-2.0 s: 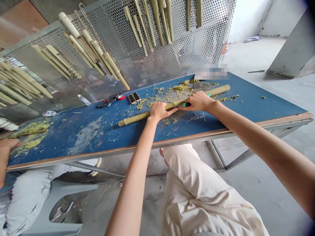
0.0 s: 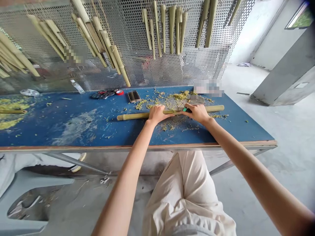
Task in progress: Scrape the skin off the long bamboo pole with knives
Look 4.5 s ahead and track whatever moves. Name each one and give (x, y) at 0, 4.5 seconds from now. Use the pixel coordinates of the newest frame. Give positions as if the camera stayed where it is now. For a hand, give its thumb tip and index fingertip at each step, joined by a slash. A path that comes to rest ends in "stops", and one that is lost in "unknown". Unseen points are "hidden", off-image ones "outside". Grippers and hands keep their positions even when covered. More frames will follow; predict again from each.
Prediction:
black and green utility knife: (190, 111) (188, 118)
left hand: (175, 115)/(164, 113) (150, 201)/(147, 209)
right hand: (180, 110)/(185, 108) (205, 189)/(206, 194)

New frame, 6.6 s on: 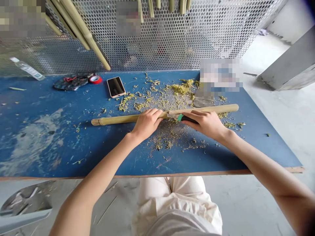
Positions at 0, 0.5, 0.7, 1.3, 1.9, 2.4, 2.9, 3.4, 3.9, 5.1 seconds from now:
long bamboo pole: (166, 115) (166, 116) (166, 115) (167, 118) (168, 117) (167, 118) stops
black and green utility knife: (188, 119) (187, 120) (186, 120) (188, 120) (188, 120) (187, 119) (188, 123) (188, 124) (190, 122) (195, 110)
left hand: (162, 118)/(164, 114) (169, 119)/(165, 113) (169, 119)/(165, 113) (171, 120)/(165, 116) (170, 119)/(165, 115) (170, 118)/(165, 115) (167, 121)/(166, 117) (173, 128)/(169, 120) (173, 124)/(168, 120) (167, 124)/(159, 120)
right hand: (184, 121)/(182, 114) (183, 121)/(181, 114) (184, 121)/(181, 114) (185, 122)/(179, 116) (185, 122)/(180, 116) (184, 119)/(180, 113) (185, 124)/(181, 118) (185, 126)/(181, 119) (188, 124)/(184, 118) (191, 112)/(192, 108)

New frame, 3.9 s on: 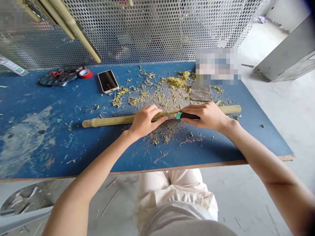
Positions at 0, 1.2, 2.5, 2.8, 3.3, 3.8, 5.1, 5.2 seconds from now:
black and green utility knife: (187, 116) (191, 103) (180, 123) (177, 127) (179, 130) stops
left hand: (168, 118)/(164, 114) (163, 119)/(154, 115) (165, 121)/(155, 119) (163, 121)/(152, 119) stops
right hand: (184, 117)/(180, 112) (187, 105)/(187, 101) (176, 125)/(170, 120) (174, 132)/(167, 127) (174, 133)/(168, 129) stops

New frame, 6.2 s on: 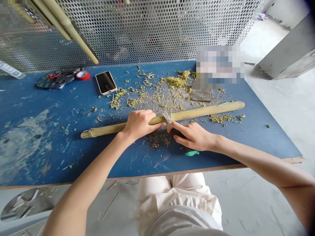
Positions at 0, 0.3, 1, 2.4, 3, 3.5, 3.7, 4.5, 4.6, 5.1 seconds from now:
long bamboo pole: (164, 119) (164, 119) (164, 118) (165, 119) (165, 119) (165, 118) (163, 112) (161, 103) stops
black and green utility knife: (178, 132) (178, 134) (177, 135) (178, 134) (178, 132) (183, 123) (187, 114) (179, 121) stops
left hand: (165, 123)/(152, 124) (166, 124)/(152, 124) (166, 123)/(152, 124) (166, 124)/(152, 124) (166, 124)/(152, 123) (165, 124)/(152, 121) (158, 113)/(151, 113) (150, 109)/(152, 100) (150, 108)/(152, 99) (149, 108)/(151, 98)
right hand: (174, 137)/(169, 133) (175, 138)/(169, 134) (173, 137)/(168, 132) (174, 137)/(169, 133) (175, 136)/(169, 132) (179, 129)/(170, 118) (186, 119)/(180, 97) (176, 123)/(176, 115) stops

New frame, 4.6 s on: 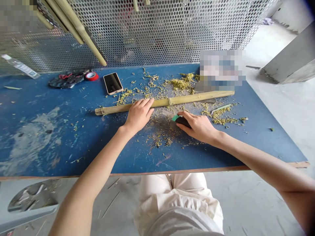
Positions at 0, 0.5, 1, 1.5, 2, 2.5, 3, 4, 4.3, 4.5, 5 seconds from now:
long bamboo pole: (165, 102) (165, 102) (166, 104) (166, 110) (169, 113) (166, 113) (162, 109) stops
black and green utility knife: (182, 121) (181, 122) (181, 122) (181, 126) (178, 132) (181, 125) (182, 120) stops
left hand: (154, 108)/(156, 99) (153, 108)/(156, 98) (153, 108)/(153, 103) (161, 112)/(148, 116) (164, 114)/(151, 118) (161, 112)/(149, 116) (159, 109)/(147, 117) (158, 108)/(149, 117) stops
right hand: (178, 123)/(178, 116) (178, 124)/(177, 117) (177, 124)/(178, 120) (175, 130)/(176, 124) (173, 137)/(172, 131) (175, 128)/(178, 124) (179, 122)/(182, 118) (178, 122)/(182, 119) stops

